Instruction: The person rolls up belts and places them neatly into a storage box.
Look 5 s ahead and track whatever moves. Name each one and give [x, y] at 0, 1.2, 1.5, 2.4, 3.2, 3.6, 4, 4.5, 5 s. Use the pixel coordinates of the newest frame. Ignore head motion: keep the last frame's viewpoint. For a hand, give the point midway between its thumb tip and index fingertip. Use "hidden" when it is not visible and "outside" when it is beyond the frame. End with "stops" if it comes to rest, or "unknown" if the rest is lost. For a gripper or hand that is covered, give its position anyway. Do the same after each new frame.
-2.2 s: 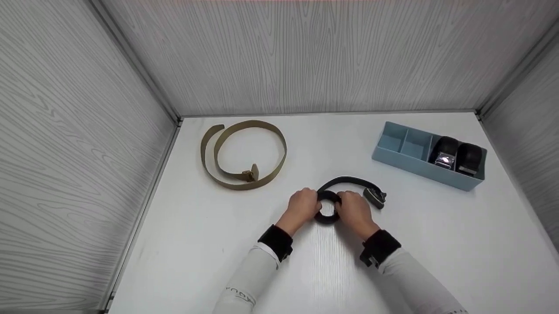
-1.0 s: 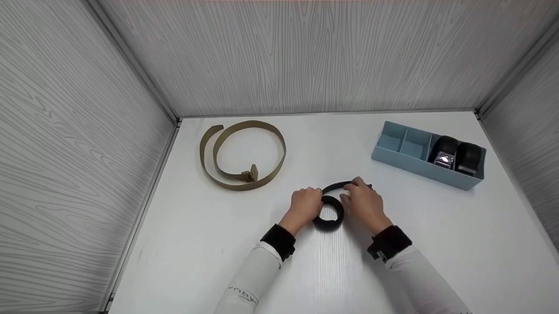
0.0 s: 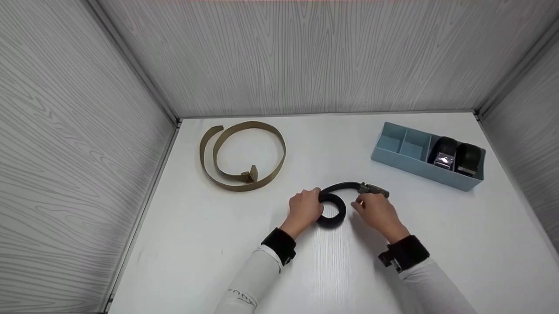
black belt with metal buckle: [336, 202] [333, 205] [333, 204] [332, 206] [332, 205] [332, 205] [331, 209] [331, 213] [336, 215]
left hand: [313, 197] [316, 194] [317, 195] [316, 198] [316, 198] [316, 197] [319, 198] [320, 196] [330, 191]
right hand: [351, 200] [335, 204] [336, 207] [334, 207] [335, 205] [337, 204] [335, 204] [335, 189] [337, 196]

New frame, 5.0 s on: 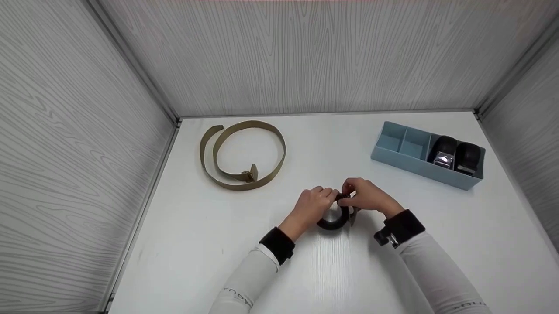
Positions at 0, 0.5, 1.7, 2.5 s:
black belt with metal buckle: [335, 214] [336, 214] [344, 201] [407, 147]
left hand: [330, 190] [332, 191] [324, 189] [298, 200]
right hand: [337, 195] [338, 197] [345, 186] [411, 132]

